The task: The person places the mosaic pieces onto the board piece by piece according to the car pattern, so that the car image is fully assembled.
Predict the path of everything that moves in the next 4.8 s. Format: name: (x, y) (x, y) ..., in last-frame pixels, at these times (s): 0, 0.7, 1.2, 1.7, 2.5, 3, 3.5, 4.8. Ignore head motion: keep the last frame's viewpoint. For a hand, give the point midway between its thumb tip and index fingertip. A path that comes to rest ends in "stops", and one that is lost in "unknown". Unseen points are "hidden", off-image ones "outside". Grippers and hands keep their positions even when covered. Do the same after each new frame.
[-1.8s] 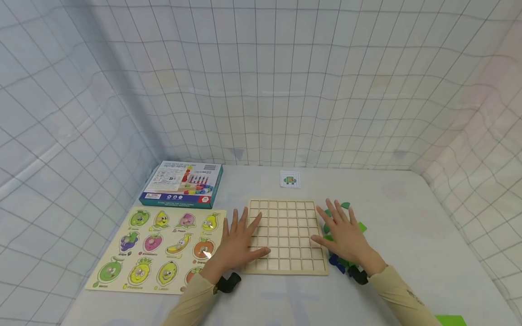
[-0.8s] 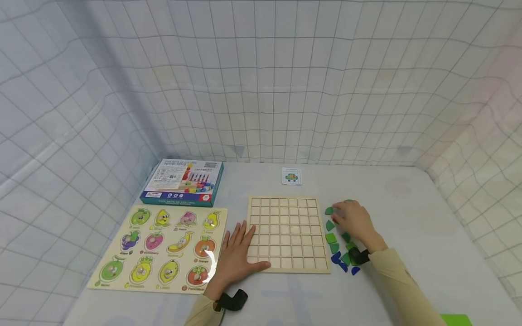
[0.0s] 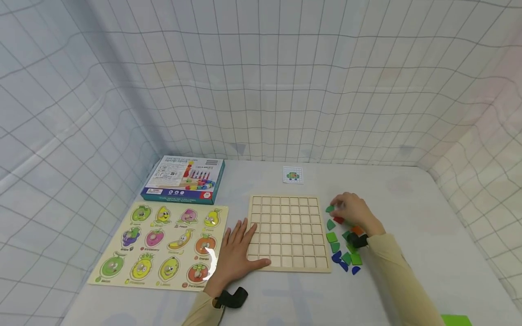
dark green quarter-circle tile: (329, 209) (330, 208) (329, 209) (323, 206) (289, 216) (276, 218) stops
right hand: (323, 210) (324, 209) (321, 210) (314, 208) (282, 216) (271, 216) stops

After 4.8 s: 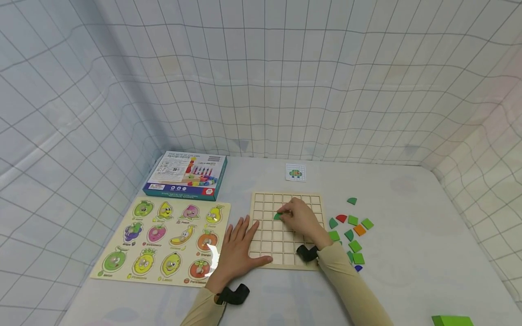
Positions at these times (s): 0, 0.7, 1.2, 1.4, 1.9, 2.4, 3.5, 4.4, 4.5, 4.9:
light green square tile: (353, 220) (353, 220) (353, 220) (353, 219) (353, 219) (354, 219) (354, 217) (321, 213) (317, 213) (302, 211)
right hand: (271, 215) (312, 212) (341, 215) (343, 218) (343, 221) (344, 221) (342, 217) (311, 214) (308, 214) (295, 211)

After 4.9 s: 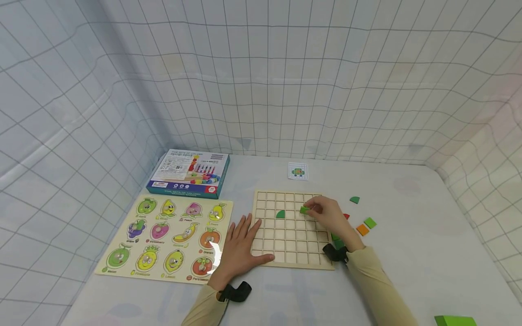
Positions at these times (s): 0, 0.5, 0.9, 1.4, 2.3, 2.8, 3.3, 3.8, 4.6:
light green square tile: (304, 210) (290, 213) stops
right hand: (297, 210) (284, 213) (283, 213) (283, 213) (294, 217) (328, 221) (341, 233) stops

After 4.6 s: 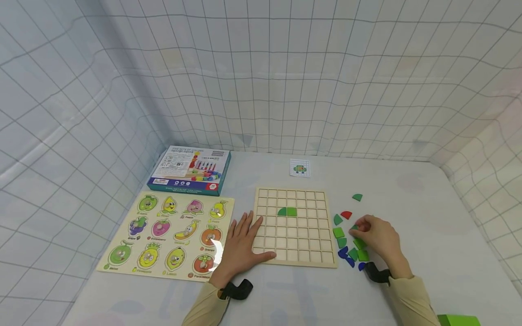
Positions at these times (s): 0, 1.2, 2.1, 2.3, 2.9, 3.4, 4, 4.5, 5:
dark green quarter-circle tile: (354, 228) (354, 226) (331, 211) (318, 212) (302, 212) stops
right hand: (345, 230) (343, 228) (319, 214) (309, 213) (294, 213) (294, 212) (294, 212) (298, 214) (320, 208)

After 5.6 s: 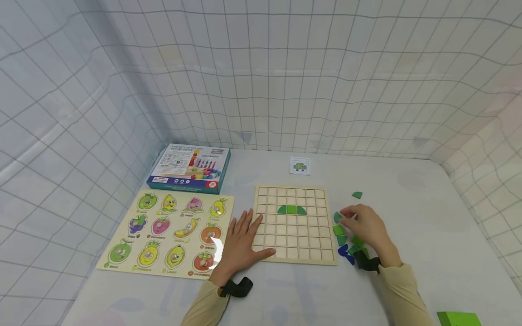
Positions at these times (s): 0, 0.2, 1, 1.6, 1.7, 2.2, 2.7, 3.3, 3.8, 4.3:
dark green quarter-circle tile: (337, 217) (337, 216) (338, 216) (339, 217) (339, 217) (341, 217) (340, 217) (330, 215) (306, 217) (280, 220)
right hand: (332, 218) (329, 219) (329, 217) (331, 219) (332, 219) (332, 219) (333, 218) (323, 217) (299, 218) (274, 219)

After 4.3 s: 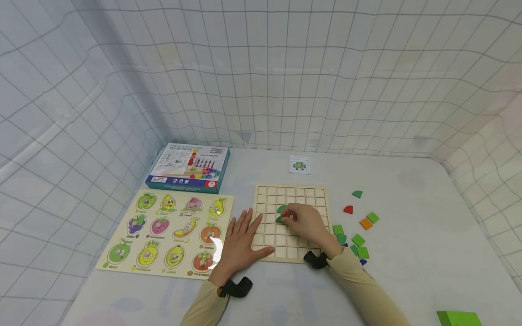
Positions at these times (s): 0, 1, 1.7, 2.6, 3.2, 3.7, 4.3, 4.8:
right hand: (273, 219) (264, 216) (266, 216) (302, 219) (325, 228) (327, 229) stops

